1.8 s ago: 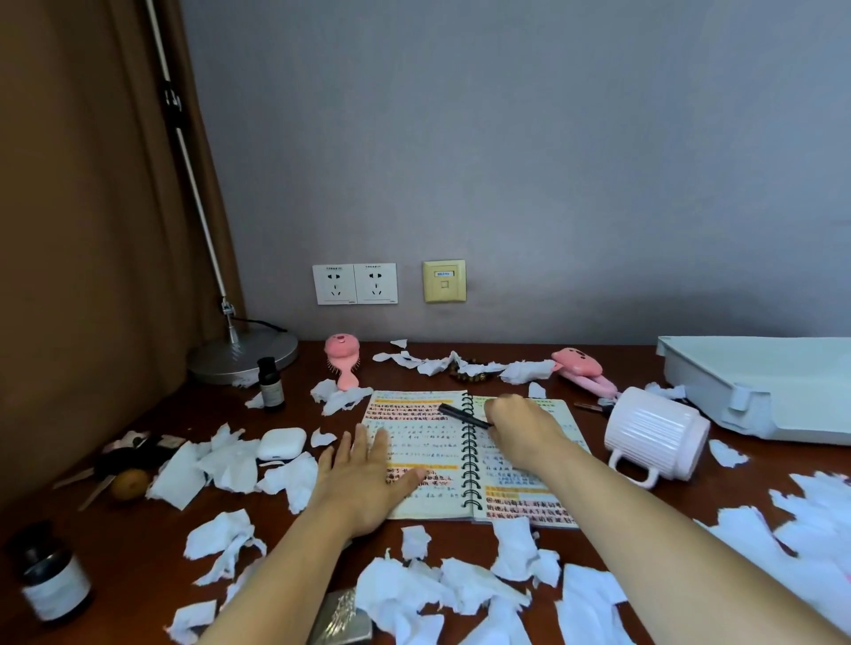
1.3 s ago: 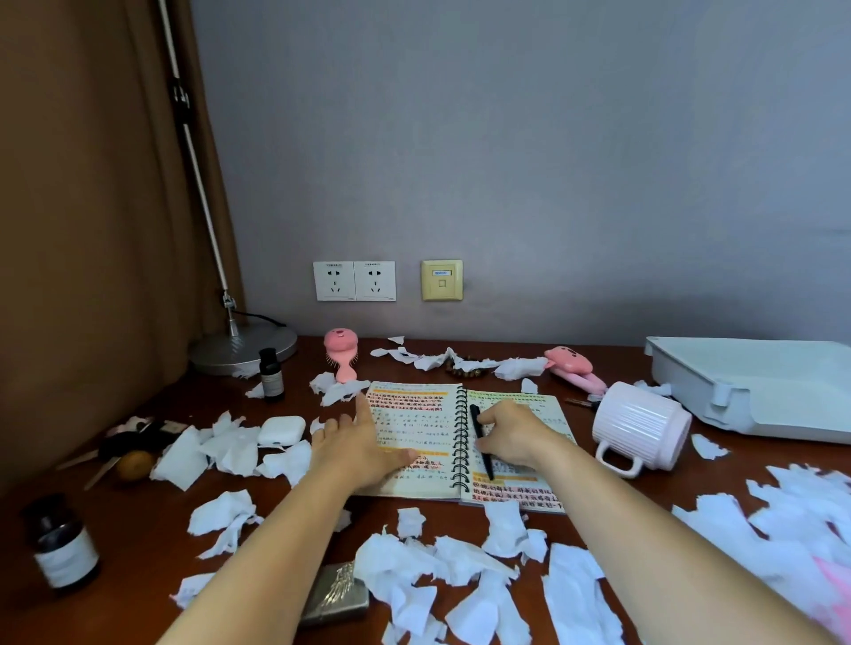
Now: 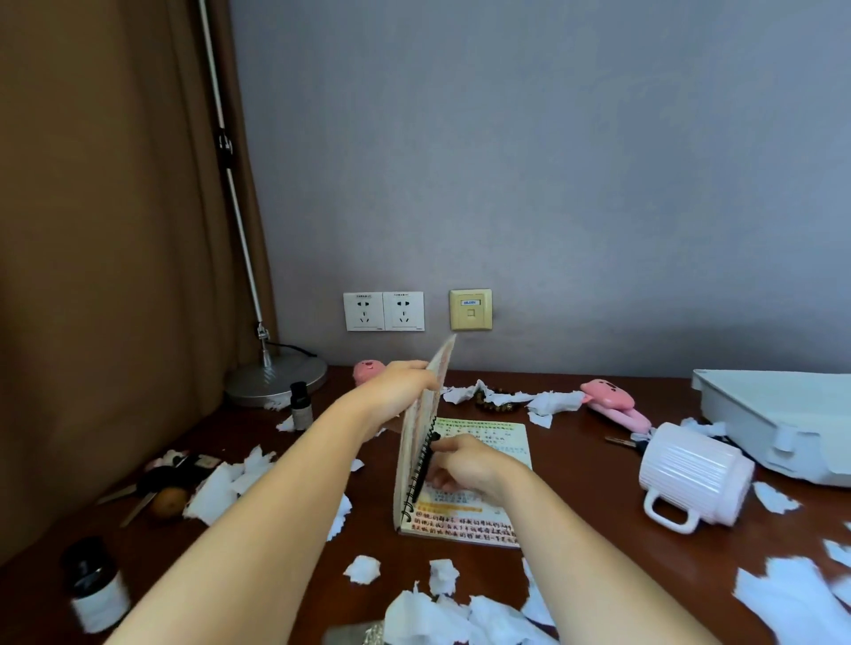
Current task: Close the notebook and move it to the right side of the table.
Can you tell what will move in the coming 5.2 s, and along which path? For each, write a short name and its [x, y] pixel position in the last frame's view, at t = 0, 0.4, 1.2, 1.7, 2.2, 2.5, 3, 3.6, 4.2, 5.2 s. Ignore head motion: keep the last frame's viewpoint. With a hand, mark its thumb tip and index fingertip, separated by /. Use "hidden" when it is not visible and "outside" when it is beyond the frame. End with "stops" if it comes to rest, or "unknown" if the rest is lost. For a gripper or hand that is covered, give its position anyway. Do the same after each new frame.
spiral notebook: [445, 472] [465, 488] [470, 479] [457, 479] [454, 461] [458, 395] [628, 389] outside outside outside
black pen: [424, 468] [422, 501] hidden hidden hidden hidden hidden hidden hidden hidden
left hand: [434, 386]/[448, 370] [507, 423]/[504, 407] [484, 486]/[464, 439] [448, 445]/[408, 430] [449, 437]/[431, 420] [452, 372]/[431, 338] [624, 365]/[569, 296] outside outside outside
right hand: [437, 459]/[433, 447] [518, 407]/[482, 443] [486, 468]/[511, 438] [480, 470]/[505, 438] [482, 456]/[504, 431] [491, 420]/[511, 390] [645, 344]/[682, 306] outside outside outside

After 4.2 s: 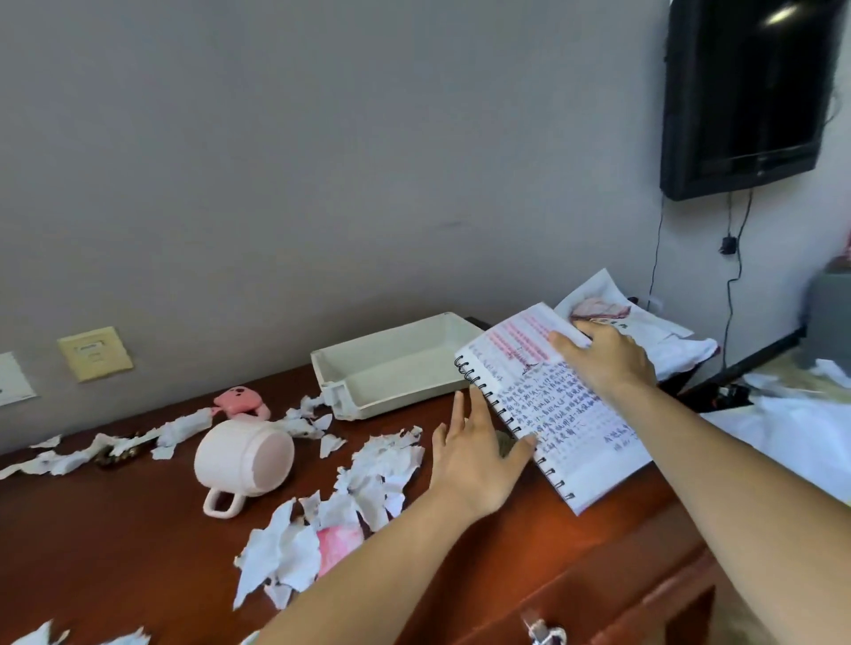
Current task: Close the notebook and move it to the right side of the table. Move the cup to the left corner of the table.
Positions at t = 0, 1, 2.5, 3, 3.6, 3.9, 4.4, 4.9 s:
spiral notebook: [558, 406] [545, 437] [490, 418] [490, 418] [490, 418] [490, 418] [490, 418] hidden
pale pink ribbed mug: [243, 459] [243, 459] [236, 469] [260, 459] [229, 464] [214, 475] [213, 488] [140, 494]
left hand: [532, 431]/[480, 377] [525, 437]/[492, 407] [173, 541]/[165, 487] [214, 499]/[218, 467] [192, 488]/[191, 477] [157, 497]/[169, 465] [137, 520]/[165, 488] [64, 537]/[78, 528]
right hand: [556, 327]/[563, 335] [534, 385]/[541, 373] [211, 483]/[193, 428] [216, 476]/[215, 430] [188, 473]/[189, 419] [175, 489]/[194, 453] [159, 518]/[179, 432] [80, 531]/[96, 446]

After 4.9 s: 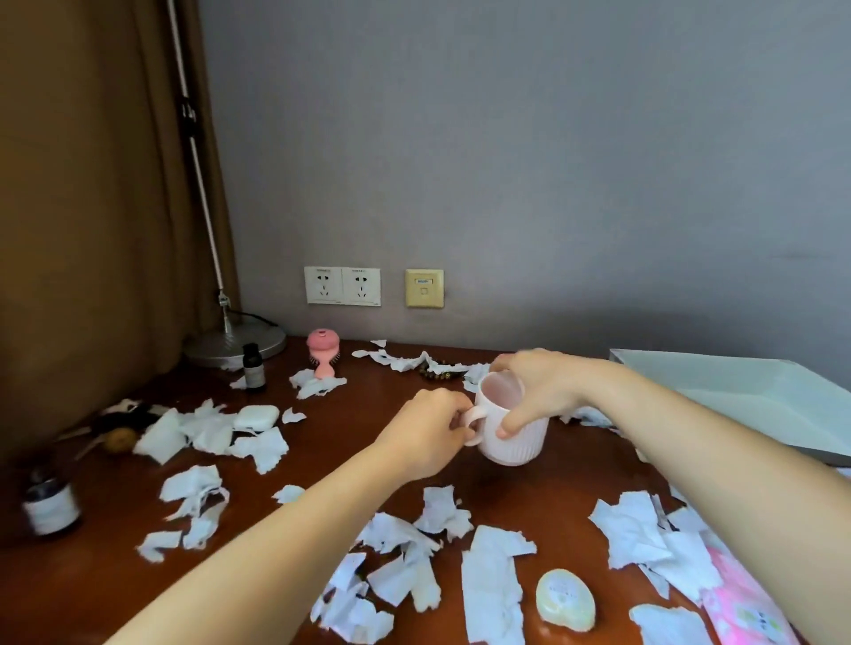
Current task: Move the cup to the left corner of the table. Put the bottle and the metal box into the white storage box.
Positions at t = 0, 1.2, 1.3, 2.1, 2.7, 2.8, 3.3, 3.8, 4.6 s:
pale pink ribbed mug: [509, 419] [56, 395] [43, 410] [83, 409] [86, 397] stops
larger dark bottle with white label: [49, 501] [49, 501] [49, 501] [49, 501] [49, 501] [49, 501] [49, 475] [83, 522] [209, 443]
small flat metal box: [262, 546] [262, 546] [262, 546] [262, 546] [262, 546] [262, 546] [262, 546] [262, 554] [317, 434]
left hand: [472, 428]/[474, 425] outside outside [59, 424]/[30, 388] [62, 391]/[51, 363] [68, 391]/[68, 364] [64, 469]/[62, 429] [87, 499]/[97, 456] [217, 418]/[233, 396]
right hand: [493, 431]/[487, 367] [14, 405]/[38, 344] [1, 422]/[24, 364] [56, 419]/[54, 364] [104, 387]/[102, 361] [115, 390]/[111, 360] [196, 476]/[185, 447] [251, 567]/[233, 524] [300, 444]/[272, 397]

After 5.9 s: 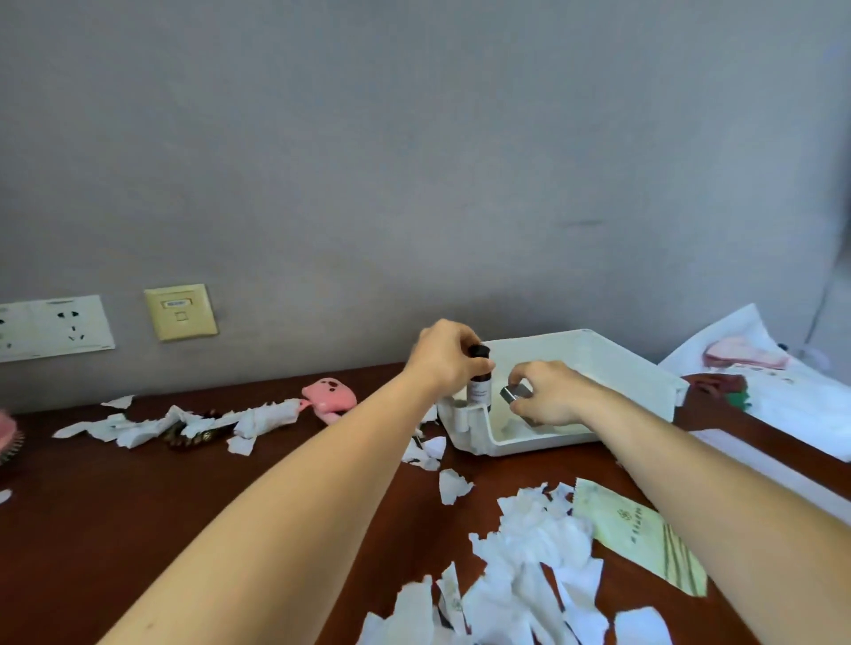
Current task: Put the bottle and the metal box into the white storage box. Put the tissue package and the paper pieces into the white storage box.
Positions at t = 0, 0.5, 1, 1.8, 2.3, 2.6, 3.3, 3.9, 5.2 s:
larger dark bottle with white label: [479, 376] [471, 399] stops
small flat metal box: [517, 392] [500, 436] [502, 435] [502, 435] [502, 435] [502, 435] [502, 435] [502, 435] hidden
pink tissue package: hidden outside outside outside [522, 605] [521, 457] [468, 349] [442, 395] hidden
pale green paper sachet: [638, 535] [638, 535] [638, 535] [640, 537] [661, 532] [660, 455] [560, 378] [533, 422] [528, 421]
left hand: [492, 361]/[482, 354] [482, 390]/[472, 389] [491, 389]/[482, 356] outside/[531, 631] [538, 624]/[512, 604] [514, 434]/[499, 446] [461, 312]/[470, 307] [441, 369]/[453, 369] outside/[321, 576]
right hand: [510, 400]/[507, 383] [496, 421]/[504, 412] [536, 405]/[529, 396] [614, 528]/[609, 469] [621, 527]/[632, 478] [639, 428]/[631, 408] [559, 356]/[550, 334] [533, 408]/[534, 386] [404, 641]/[389, 567]

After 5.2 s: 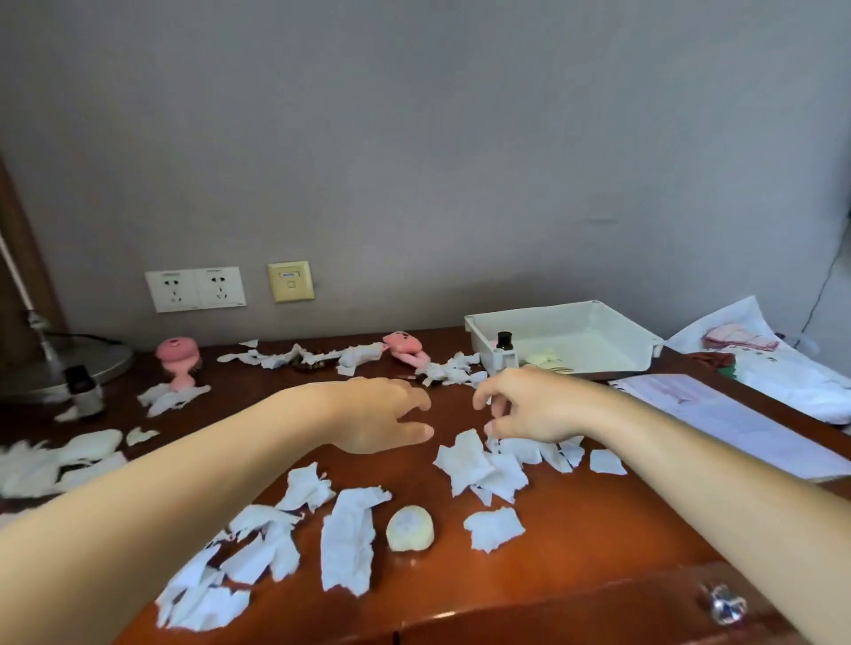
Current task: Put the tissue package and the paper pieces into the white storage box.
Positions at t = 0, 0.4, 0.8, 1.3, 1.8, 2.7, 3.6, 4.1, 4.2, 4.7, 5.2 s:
small round white container: [410, 529] [408, 527] [394, 502] [366, 447] [332, 423] [341, 413] [367, 357] [507, 327] [530, 326] [564, 329] [539, 340]
white earbud case: [89, 447] [89, 447] [89, 447] [89, 447] [93, 445] [99, 443] [261, 381] [433, 324] [455, 320] [507, 306] [519, 339]
left hand: [434, 427]/[434, 404] [328, 529]/[334, 465] [271, 549]/[266, 489] [253, 502]/[254, 456] [122, 435]/[98, 401] [111, 458]/[93, 426] [285, 377]/[277, 358] [439, 323]/[431, 313] [461, 317]/[449, 309] [510, 304]/[500, 301] [520, 337]/[511, 333]
right hand: [481, 422]/[468, 402] [401, 530]/[382, 486] [375, 511]/[369, 491] [350, 452]/[364, 430] [319, 426]/[327, 408] [319, 419]/[333, 406] [359, 350]/[359, 345] [500, 324]/[507, 322] [524, 321]/[530, 319] [559, 324]/[567, 323] [538, 331]/[540, 331]

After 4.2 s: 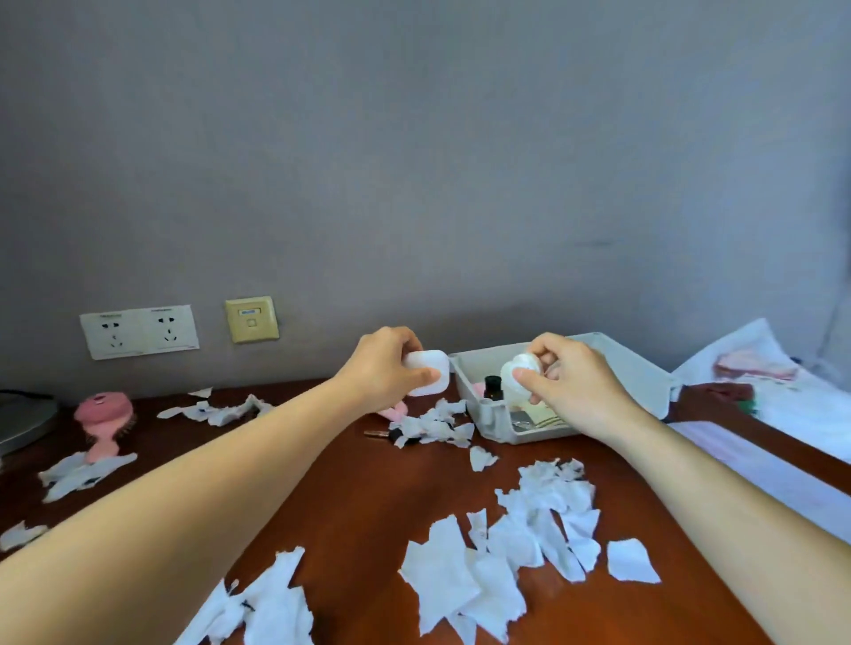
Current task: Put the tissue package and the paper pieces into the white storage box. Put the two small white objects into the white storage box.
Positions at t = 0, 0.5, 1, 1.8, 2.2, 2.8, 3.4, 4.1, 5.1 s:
small round white container: [521, 375] [564, 370] [535, 380] [537, 390] stops
white earbud case: [425, 372] [495, 345] [511, 382] [514, 393] stops
pink cartoon hair clip: [394, 411] [394, 411] [394, 411] [394, 411] [394, 411] [394, 411] [378, 398] [383, 401] [443, 313]
key with black head: [386, 434] [386, 434] [386, 434] [386, 434] [386, 434] [386, 434] [386, 434] [392, 433] [360, 356]
left hand: [435, 366]/[422, 355] [498, 342]/[487, 338] [513, 378]/[503, 373] [493, 322]/[486, 343] [410, 356]/[405, 358] [356, 454]/[351, 436] [384, 430]/[387, 416] [382, 435]/[375, 438] [379, 378]/[376, 383]
right hand: [513, 369]/[521, 366] [557, 364]/[567, 363] [533, 370]/[535, 370] [527, 357]/[524, 356] [470, 368]/[466, 363] [391, 412]/[398, 414] [364, 398]/[369, 377] [370, 401]/[376, 378] [431, 313]/[439, 276]

